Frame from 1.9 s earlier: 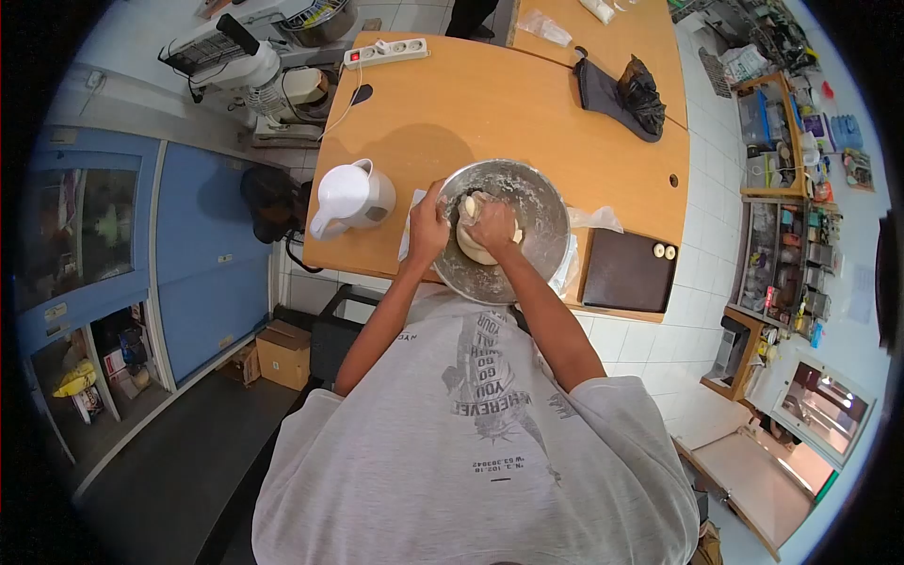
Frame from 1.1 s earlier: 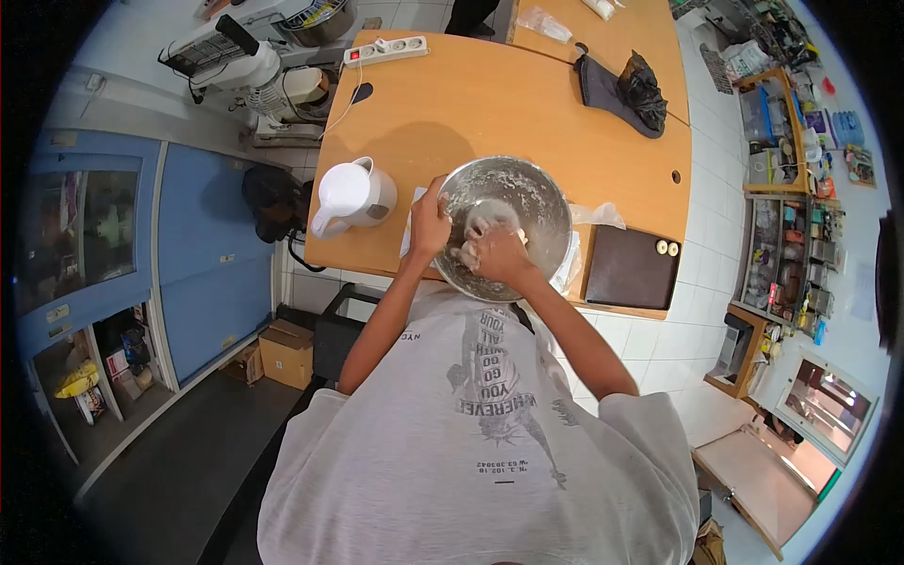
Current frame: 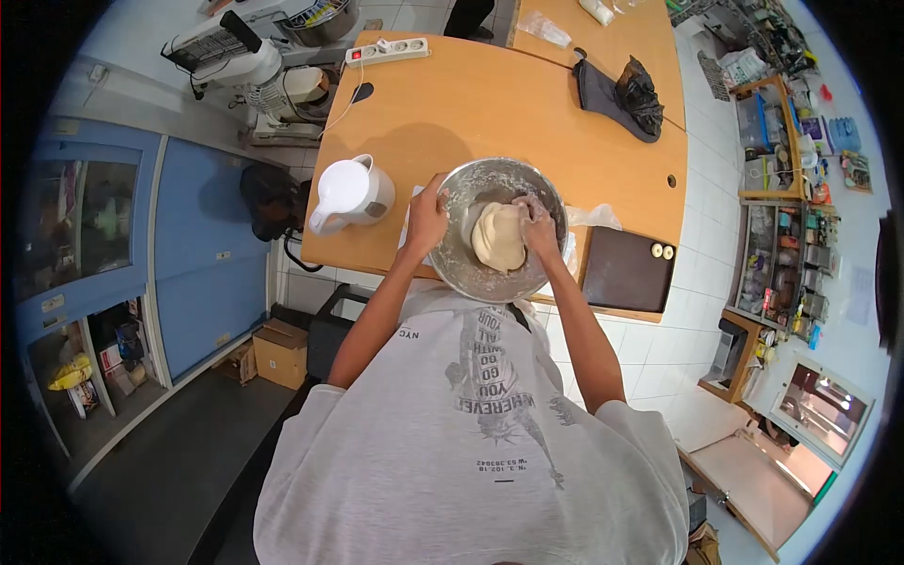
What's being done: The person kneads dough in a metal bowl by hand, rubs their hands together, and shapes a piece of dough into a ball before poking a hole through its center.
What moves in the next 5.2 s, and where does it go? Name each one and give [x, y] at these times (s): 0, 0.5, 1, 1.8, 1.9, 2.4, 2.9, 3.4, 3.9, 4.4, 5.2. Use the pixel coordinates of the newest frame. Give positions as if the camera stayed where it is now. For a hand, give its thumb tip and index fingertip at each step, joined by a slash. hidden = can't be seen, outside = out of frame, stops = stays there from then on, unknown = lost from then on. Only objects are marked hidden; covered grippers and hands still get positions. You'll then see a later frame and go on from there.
left hand: [447, 188]/[450, 171] [445, 189]/[451, 171] [447, 191]/[454, 171] [446, 189]/[450, 173] [445, 188]/[450, 172] [449, 187]/[451, 169] [449, 182]/[452, 166] [447, 182]/[451, 166] [439, 187]/[448, 168] [446, 185]/[447, 167] [512, 238]/[506, 196]
right hand: [520, 202]/[515, 198] [472, 213]/[487, 193] [477, 213]/[484, 203] [470, 221]/[483, 209] [472, 240]/[479, 222] [463, 244]/[466, 225] [463, 200]/[479, 200] [502, 202]/[507, 199] [474, 196]/[491, 189] [507, 222]/[507, 195] [511, 230]/[518, 201]

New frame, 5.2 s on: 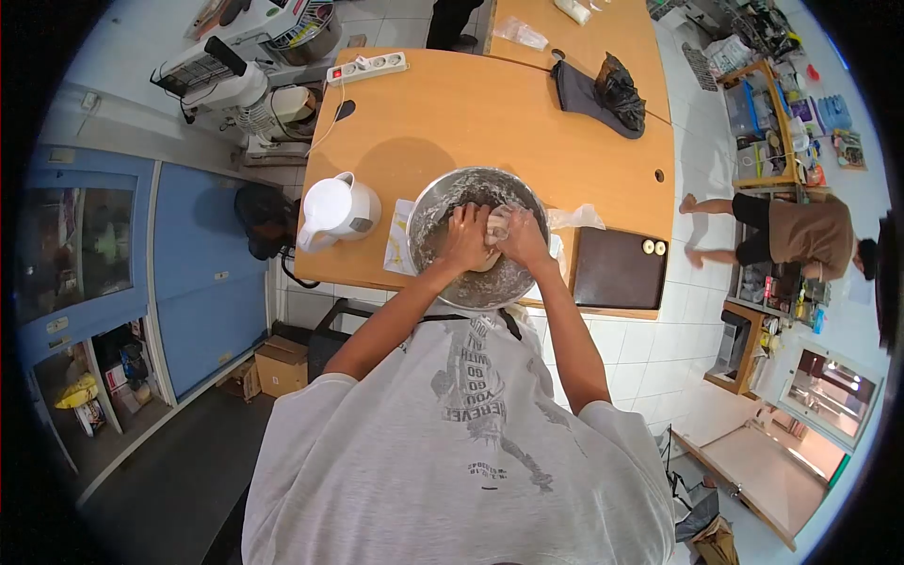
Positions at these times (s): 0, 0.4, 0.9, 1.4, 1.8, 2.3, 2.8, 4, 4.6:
large lump of pale dough: [482, 244] [484, 244] [482, 245] [486, 244] [485, 244] [487, 242] [507, 246] stops
left hand: [496, 245]/[487, 203] [491, 241]/[491, 204] [488, 238]/[489, 209] [496, 239]/[488, 207] [492, 238]/[485, 204] [497, 238]/[487, 204] [481, 178]/[513, 179] [537, 214]/[549, 192] [585, 243]/[562, 163]
right hand: [494, 237]/[499, 208] [497, 243]/[498, 225] [504, 258]/[506, 240] [524, 255]/[532, 240] [501, 238]/[507, 215] [512, 261]/[513, 248] [501, 258]/[512, 225] [538, 215]/[559, 153] [558, 249]/[562, 167]

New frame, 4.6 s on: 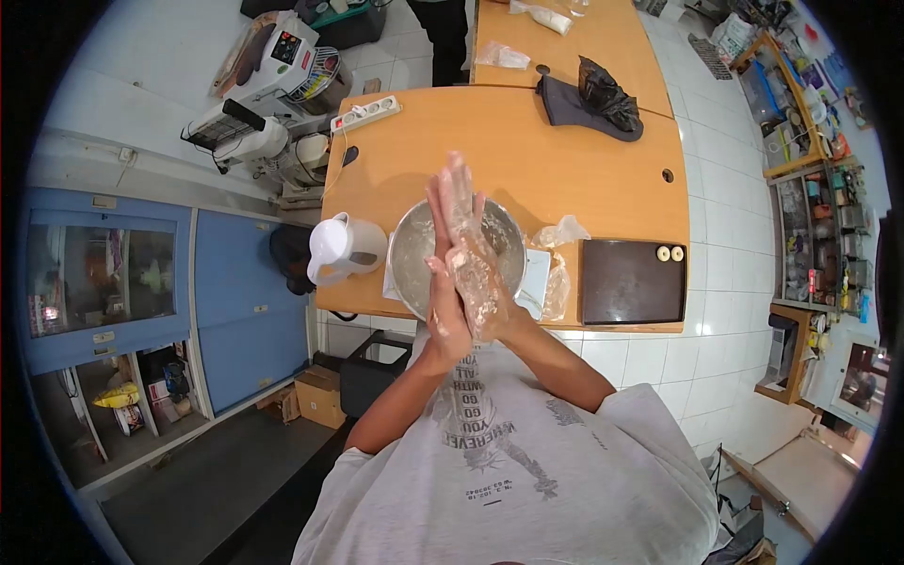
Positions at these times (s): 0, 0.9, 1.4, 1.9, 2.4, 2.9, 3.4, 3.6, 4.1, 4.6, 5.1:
left hand: [427, 247]/[437, 178] [346, 271]/[370, 178] [339, 276]/[372, 185] [393, 249]/[451, 213] [429, 269]/[462, 238] [430, 241]/[466, 218] [473, 258]/[471, 225] [478, 264]/[484, 229] [471, 258]/[486, 231] [478, 261]/[481, 230] [483, 258]/[479, 226]
right hand: [439, 258]/[443, 182] [392, 310]/[400, 238] [402, 329]/[404, 252] [476, 304]/[471, 200] [426, 267]/[416, 206] [430, 293]/[422, 248] [481, 259]/[483, 238] [486, 254]/[486, 239] [487, 262]/[483, 254] [482, 253]/[484, 239] [497, 261]/[493, 248]

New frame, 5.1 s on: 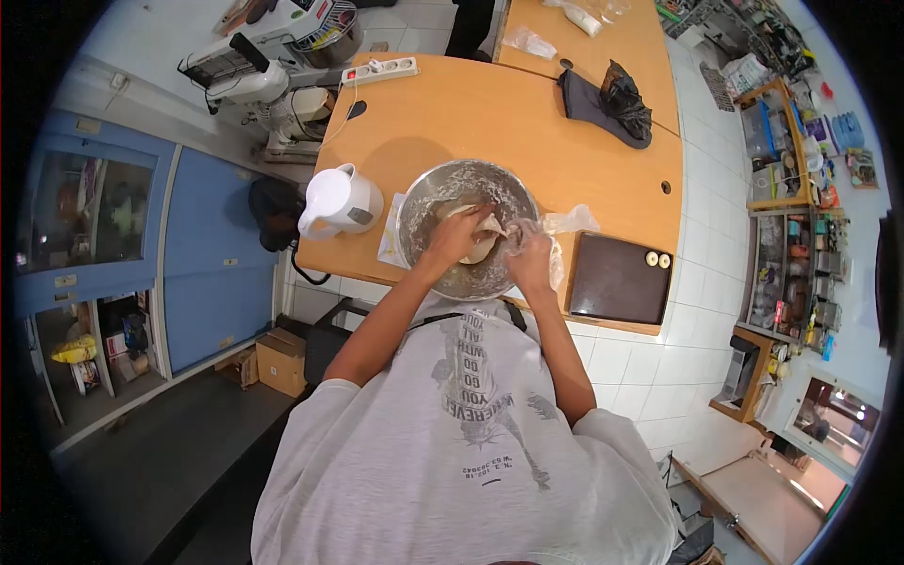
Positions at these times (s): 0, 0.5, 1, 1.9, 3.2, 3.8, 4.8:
small dough ball: hidden hidden hidden hidden hidden [513, 242] [464, 216]
left hand: [493, 232]/[494, 200] [488, 236]/[496, 196] [493, 241]/[496, 202] [489, 237]/[492, 208] [490, 236]/[489, 207] [486, 238]/[490, 208] [436, 154]/[495, 142]
right hand: [511, 237]/[510, 223] [499, 226]/[499, 219] [507, 239]/[509, 237] [503, 231]/[510, 221] [499, 231]/[504, 221] [511, 249]/[512, 233] [458, 265]/[468, 213]

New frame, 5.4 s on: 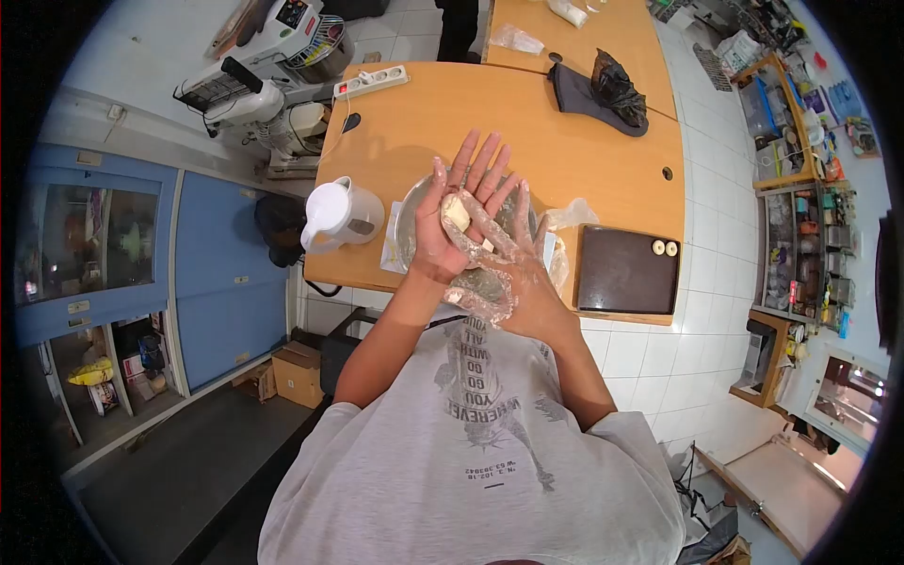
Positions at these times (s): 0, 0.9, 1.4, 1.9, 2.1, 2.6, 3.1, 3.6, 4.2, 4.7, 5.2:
small dough ball: [455, 213] [448, 220] [449, 228] [449, 233] [450, 231] [446, 222] [437, 218] [441, 212] [441, 211] [453, 203] [427, 205]
left hand: [434, 155]/[478, 127] [418, 163]/[475, 142] [429, 164]/[485, 148] [427, 168]/[489, 150] [422, 165]/[486, 148] [417, 162]/[478, 152] [404, 158]/[460, 144] [437, 155]/[462, 136] [403, 152]/[456, 130] [423, 153]/[463, 120] [391, 146]/[434, 114]
right hand: [449, 299]/[449, 235] [441, 282]/[443, 231] [476, 268]/[467, 233] [478, 280]/[469, 245] [487, 263]/[495, 211] [534, 258]/[507, 185] [520, 247]/[502, 191] [509, 232]/[485, 188] [447, 262]/[452, 214] [446, 269]/[455, 217] [509, 205]/[468, 178]

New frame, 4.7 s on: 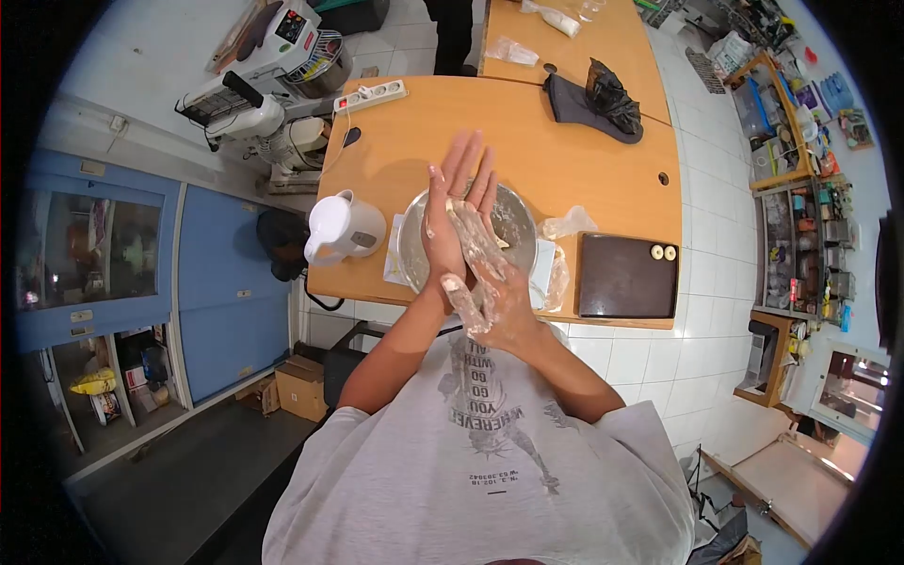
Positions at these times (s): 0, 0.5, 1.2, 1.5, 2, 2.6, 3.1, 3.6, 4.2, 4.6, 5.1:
small dough ball: [455, 212] [430, 215] [444, 211] [443, 207] [441, 201] [456, 217] [469, 230] [479, 236] [490, 241] [506, 257] [477, 229]
left hand: [425, 164]/[463, 132] [394, 158]/[435, 127] [413, 148]/[448, 126] [421, 152]/[445, 120] [398, 131]/[418, 105] [411, 148]/[430, 109] [431, 166]/[451, 127] [425, 167]/[445, 112] [460, 184]/[508, 158] [492, 191]/[541, 183] [448, 172]/[496, 156]
right hand: [449, 276]/[457, 226] [509, 212]/[469, 188] [562, 202]/[510, 174] [467, 261]/[466, 200] [455, 277]/[457, 205] [455, 256]/[444, 190] [461, 245]/[463, 188] [473, 239]/[476, 167] [525, 253]/[519, 205] [526, 275]/[515, 249] [528, 253]/[530, 210]

